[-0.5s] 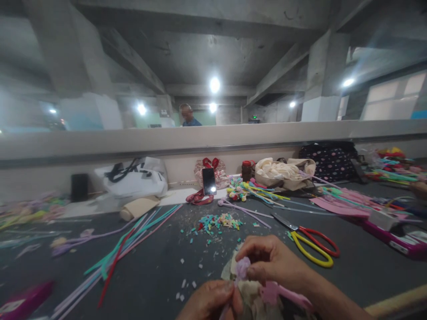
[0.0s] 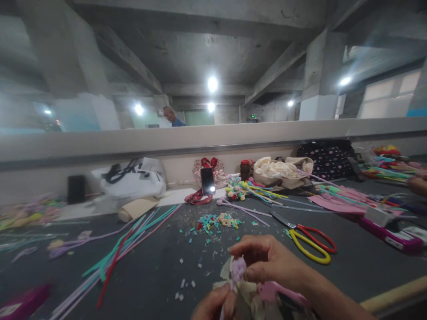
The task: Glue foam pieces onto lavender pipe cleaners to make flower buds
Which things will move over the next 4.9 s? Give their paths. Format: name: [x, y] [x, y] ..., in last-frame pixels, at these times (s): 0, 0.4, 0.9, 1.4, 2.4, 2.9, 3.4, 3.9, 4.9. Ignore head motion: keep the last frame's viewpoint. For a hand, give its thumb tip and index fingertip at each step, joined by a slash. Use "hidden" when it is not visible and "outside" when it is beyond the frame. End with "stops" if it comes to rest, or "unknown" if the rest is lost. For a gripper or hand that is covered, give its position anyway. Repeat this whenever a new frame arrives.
lavender pipe cleaner with flower bud: [234, 283] [191, 276] [144, 268] [158, 277] [171, 262] [169, 259] [171, 258] [174, 257] [238, 259]
pink hot glue gun: [277, 294] [277, 294] [277, 294] [277, 294] [277, 294] [277, 294] [277, 294] [277, 294] [274, 281]
right hand: [246, 283]/[233, 258] [247, 272]/[236, 258] [214, 274]/[209, 279] unknown

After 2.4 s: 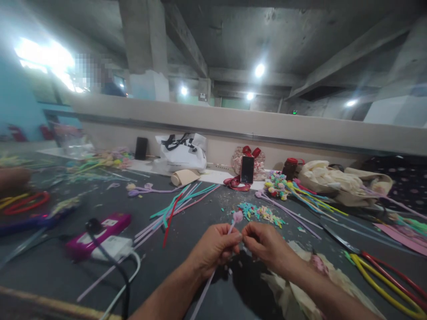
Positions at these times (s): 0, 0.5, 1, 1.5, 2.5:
lavender pipe cleaner with flower bud: [228, 235] [229, 231] [231, 232] [232, 231] [291, 259]
pink hot glue gun: [320, 267] [320, 267] [320, 267] [320, 267] [337, 301]
left hand: [243, 235]/[238, 240] [242, 230]/[238, 246] [242, 234]/[238, 249] [243, 232]/[238, 251] [309, 268]/[306, 272]
right hand: [244, 240]/[246, 246] [242, 233]/[242, 237] [243, 238]/[243, 243] [245, 235]/[246, 242] outside/[348, 304]

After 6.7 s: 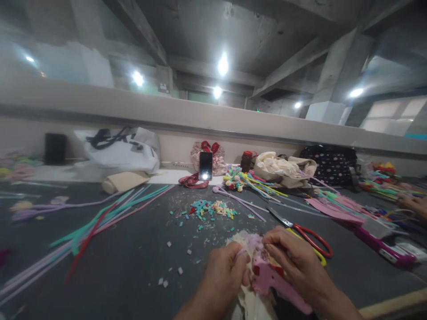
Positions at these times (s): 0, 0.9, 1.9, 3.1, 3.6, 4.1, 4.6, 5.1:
lavender pipe cleaner with flower bud: [244, 251] [246, 255] [248, 249] [249, 233] [239, 244] [234, 248] [240, 251] [241, 253]
left hand: [247, 253]/[250, 274] [247, 259]/[247, 282] [245, 253]/[249, 274] [235, 232]/[233, 245] [243, 240]/[235, 250] [240, 240]/[235, 254] [243, 240]/[241, 251] [247, 245]/[241, 255]
right hand: [269, 247]/[267, 255] [257, 245]/[257, 256] [282, 238]/[269, 230] [247, 244]/[252, 259] [240, 257]/[249, 275] [242, 253]/[238, 253] [250, 247]/[243, 253] [246, 255]/[247, 265]

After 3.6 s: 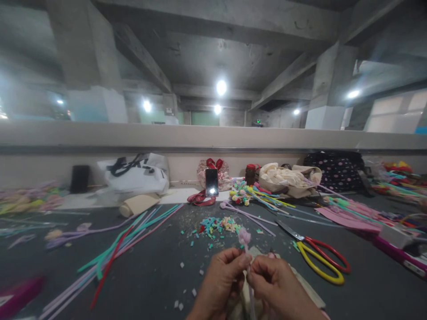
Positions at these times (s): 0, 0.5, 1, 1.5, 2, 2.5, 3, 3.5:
lavender pipe cleaner with flower bud: [248, 260] [244, 264] [250, 267] [251, 270] [248, 270] [175, 272] [173, 275] [246, 292]
left hand: [251, 255]/[245, 267] [249, 255]/[245, 270] [251, 255]/[251, 267] [255, 260]/[251, 271] [250, 256]/[249, 269] [188, 240]/[184, 251] [190, 248]/[183, 263] [257, 270]/[258, 278]
right hand: [251, 273]/[261, 291] [251, 269]/[248, 269] [259, 262]/[253, 269] [257, 271]/[259, 282] [261, 268]/[271, 282] [270, 278]/[278, 299] [273, 259]/[269, 256] [296, 309]/[285, 287]

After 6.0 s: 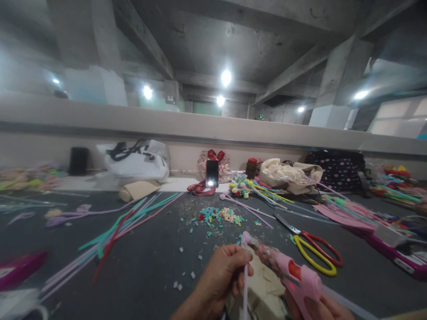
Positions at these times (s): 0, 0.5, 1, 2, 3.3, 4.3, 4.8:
lavender pipe cleaner with flower bud: [246, 265] [244, 262] [154, 248] [157, 257] [166, 255] [236, 259] [233, 262]
left hand: [252, 252]/[251, 270] [250, 249]/[248, 265] [172, 220]/[171, 223] [168, 226]/[168, 237] [177, 231]/[175, 243] [244, 248]/[241, 265] [241, 250]/[239, 274]

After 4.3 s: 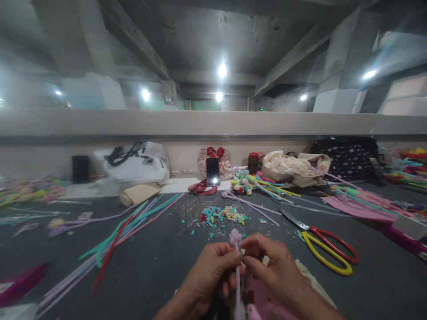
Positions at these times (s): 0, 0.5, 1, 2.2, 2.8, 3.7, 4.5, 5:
lavender pipe cleaner with flower bud: [238, 265] [235, 269] [230, 269] [229, 285] [233, 284] [235, 284] [217, 261] [169, 253]
left hand: [246, 253]/[244, 271] [243, 256]/[242, 282] [239, 251]/[237, 272] [242, 274]/[236, 292] [240, 280]/[239, 289] [239, 281]/[240, 289] [227, 248]/[232, 255] [184, 232]/[185, 237]
right hand: [247, 260]/[243, 258] [244, 263]/[244, 266] [248, 249]/[246, 251] [254, 255]/[254, 267] [252, 257]/[254, 269] [251, 258]/[251, 269] [276, 227]/[268, 225] [266, 242]/[259, 240]

